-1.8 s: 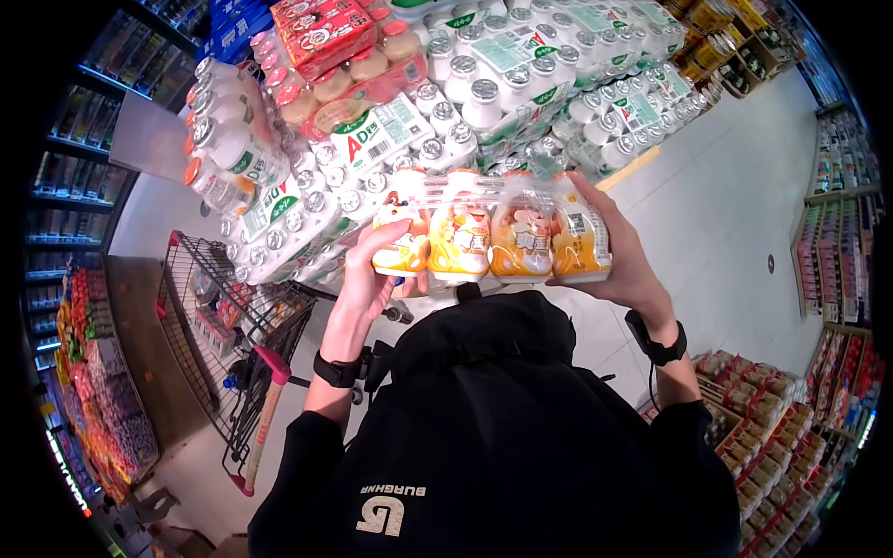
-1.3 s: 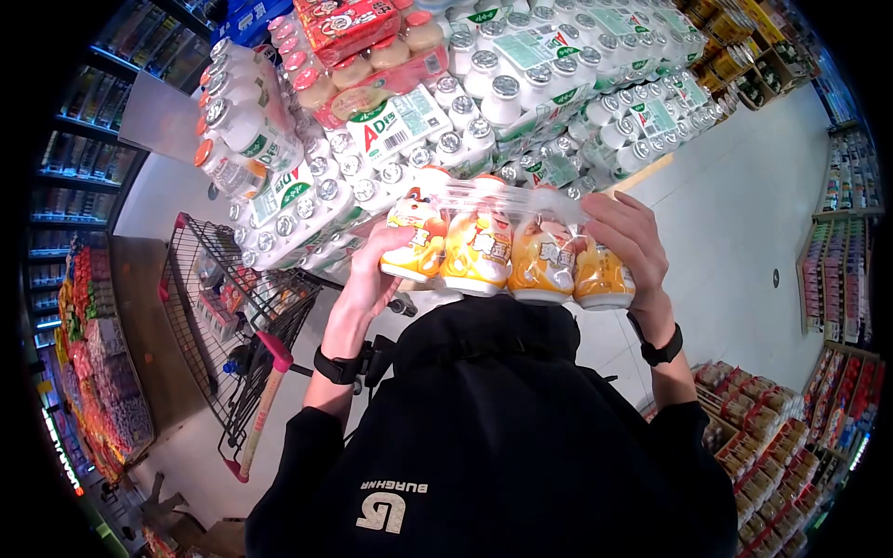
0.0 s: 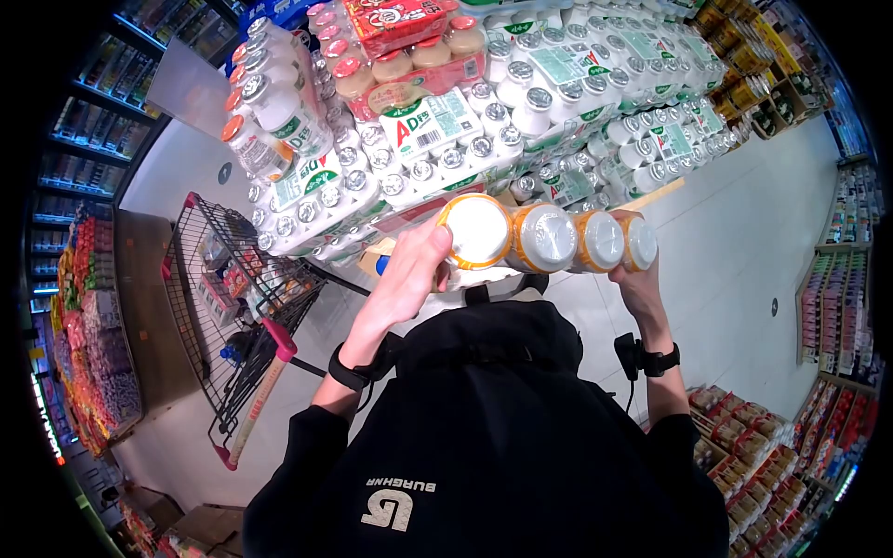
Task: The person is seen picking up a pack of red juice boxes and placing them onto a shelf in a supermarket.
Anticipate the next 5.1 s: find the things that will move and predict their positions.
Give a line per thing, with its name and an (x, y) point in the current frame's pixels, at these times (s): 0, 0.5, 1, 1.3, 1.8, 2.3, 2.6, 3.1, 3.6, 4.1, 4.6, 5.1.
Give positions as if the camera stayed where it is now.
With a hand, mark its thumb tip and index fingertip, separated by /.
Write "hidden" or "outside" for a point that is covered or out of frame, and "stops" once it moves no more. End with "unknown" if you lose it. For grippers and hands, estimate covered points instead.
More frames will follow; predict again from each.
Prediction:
four-pack of orange-capped drink bottles with yellow cartoon labels: (544, 237) (537, 232) (537, 227) (533, 227) (517, 286) (534, 281) (581, 322) (576, 384) (524, 390) (337, 379) (250, 361) (244, 340)
four-pack of white and green AD milk bottles: (282, 92) (282, 92) (282, 92) (282, 92) (282, 92) (282, 92) (282, 92) (282, 92) (282, 92) (282, 92) (282, 92) (281, 74)
left hand: (437, 222)/(464, 255) (433, 217)/(460, 231) (384, 205)/(457, 224) (380, 203)/(465, 233) (434, 277)/(456, 237) (475, 311)/(469, 247) (539, 350)/(537, 290) (536, 358)/(542, 326) (459, 366)/(487, 336) (297, 345)/(343, 326) (215, 339)/(243, 311) (211, 322)/(238, 294)
right hand: (608, 278)/(608, 218) (604, 269)/(601, 218) (589, 252)/(607, 213) (584, 255)/(609, 207) (595, 295)/(589, 294) (598, 318)/(606, 250) (609, 366)/(634, 307) (600, 414)/(599, 381) (549, 456)/(568, 393) (415, 395)/(411, 335) (269, 169)/(302, 98) (279, 120)/(311, 72)

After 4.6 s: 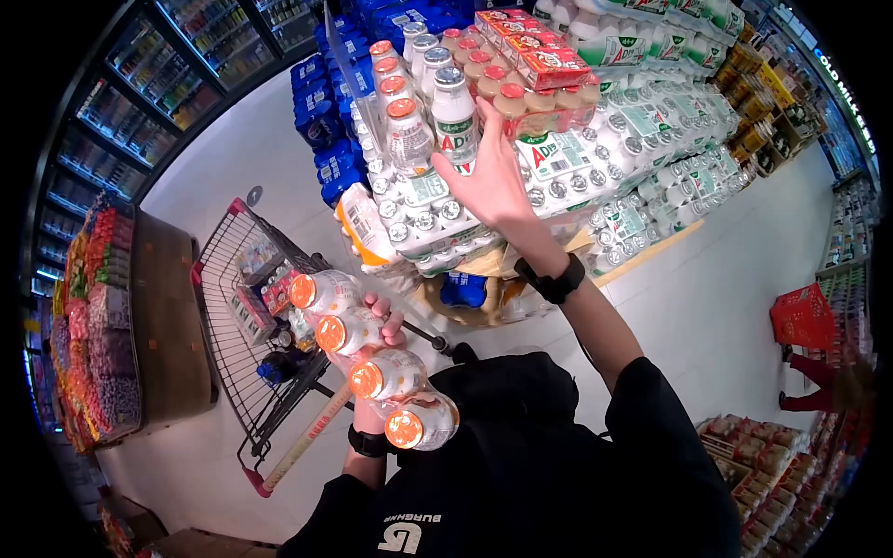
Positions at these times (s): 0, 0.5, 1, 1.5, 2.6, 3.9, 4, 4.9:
four-pack of orange-capped drink bottles with yellow cartoon labels: (370, 356) (355, 335) (366, 319) (372, 318) (411, 321) (411, 311) (407, 317) (507, 274)
four-pack of white and green AD milk bottles: (441, 92) (441, 78) (464, 98) (490, 112) (684, 160) (648, 111) stops
left hand: (325, 327)/(368, 299) (313, 311)/(354, 285) (306, 284)/(363, 274) (310, 284)/(367, 273) (358, 303)/(403, 280) (349, 290)/(406, 269) (341, 291)/(400, 269) (418, 256)/(435, 243)
right hand: (441, 156)/(486, 102) (439, 118)/(476, 84) (481, 141)/(510, 110) (489, 154)/(532, 135) (722, 171)/(711, 166) (685, 112)/(693, 100) (691, 124)/(694, 111) (583, 246)/(563, 242)

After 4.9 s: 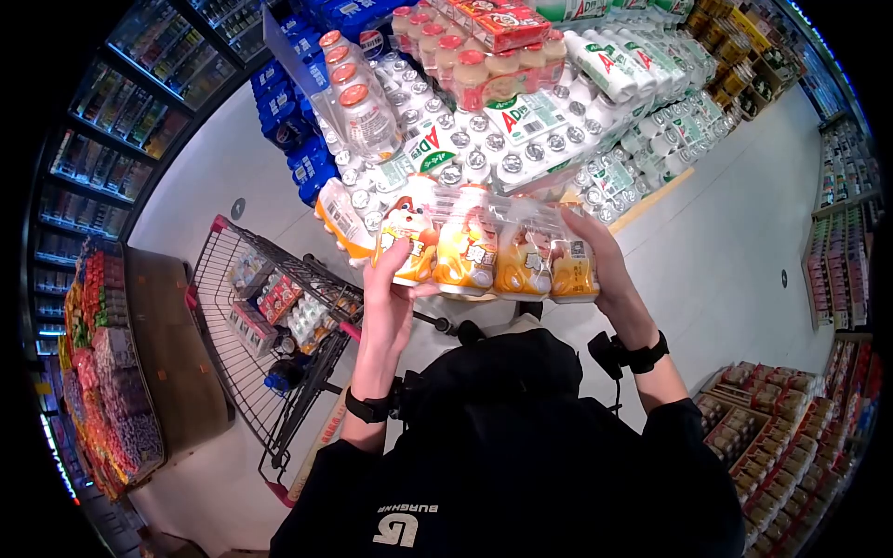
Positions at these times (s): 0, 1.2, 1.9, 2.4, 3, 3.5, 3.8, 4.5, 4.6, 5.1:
four-pack of orange-capped drink bottles with yellow cartoon labels: (491, 248) (502, 267) (491, 257) (536, 232) (487, 285) (487, 315) (493, 317) (496, 296) (494, 303) (493, 292)
left hand: (393, 243)/(412, 227) (525, 311)/(458, 234) (427, 277)/(425, 259) (485, 274)/(461, 238) (416, 272)/(462, 253) (397, 293)/(454, 269) (413, 287)/(472, 276) (457, 337)/(434, 282) (455, 337)/(430, 279) (456, 324)/(432, 276)
right hand: (567, 208)/(546, 207) (556, 225)/(518, 225) (595, 245)/(565, 214) (550, 235)/(566, 205) (475, 310)/(467, 292) (494, 357)/(496, 278) (549, 268)/(534, 261) (538, 325)/(564, 255) (536, 331)/(561, 266) (535, 319)/(555, 252)

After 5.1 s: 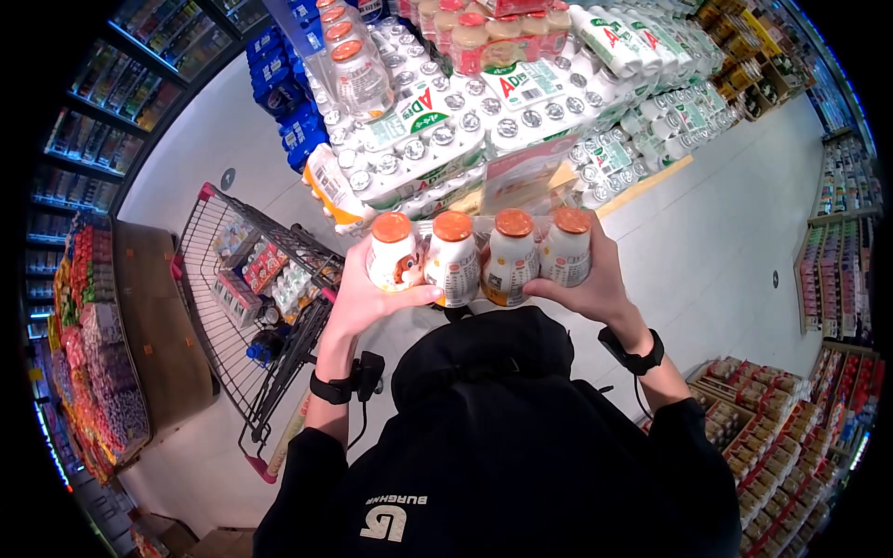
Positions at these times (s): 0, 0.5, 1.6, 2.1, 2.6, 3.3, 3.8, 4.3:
four-pack of orange-capped drink bottles with yellow cartoon labels: (481, 257) (487, 280) (496, 238) (453, 90) outside (378, 28) (359, 19) (342, 3)
left hand: (440, 289)/(418, 238) (392, 239)/(477, 278) (494, 283)/(451, 199) (478, 237)/(425, 146) (391, 135)/(351, 92) (394, 125)/(343, 86) (398, 110)/(334, 75) (397, 87)/(330, 56)
right hand: (526, 288)/(549, 219) (533, 281)/(538, 226) (507, 223)/(519, 194) (475, 122)/(509, 67) outside (379, 31)/(406, 11) (359, 24)/outside (395, 55)/(412, 25)

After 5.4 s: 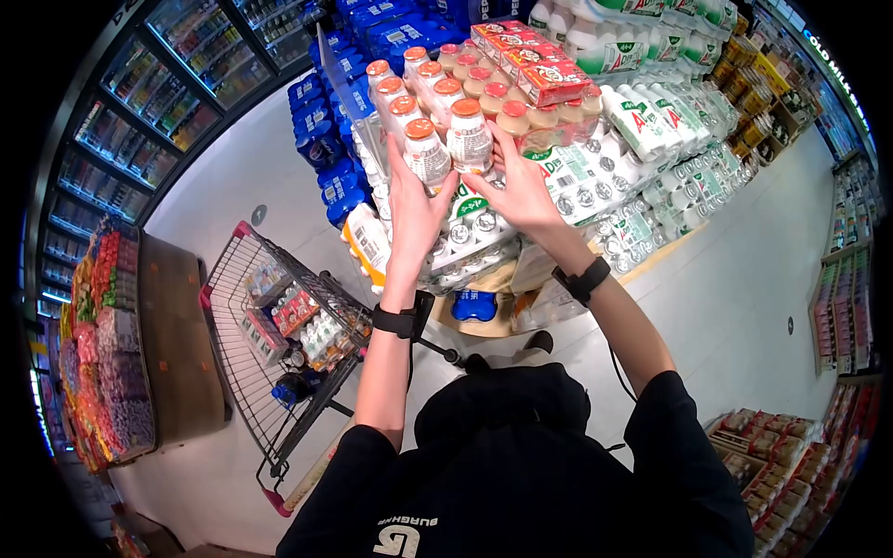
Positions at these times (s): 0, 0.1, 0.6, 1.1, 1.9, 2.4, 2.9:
four-pack of orange-capped drink bottles with yellow cartoon labels: (448, 107) (450, 107) (448, 109) (434, 113) (407, 113) stops
right hand: (467, 176)/(492, 124) (467, 177)/(493, 122) (475, 172)/(495, 127) (445, 105)/(441, 72) (372, 101)/(369, 71) (309, 39)/(342, 38) (314, 45)/(338, 47)

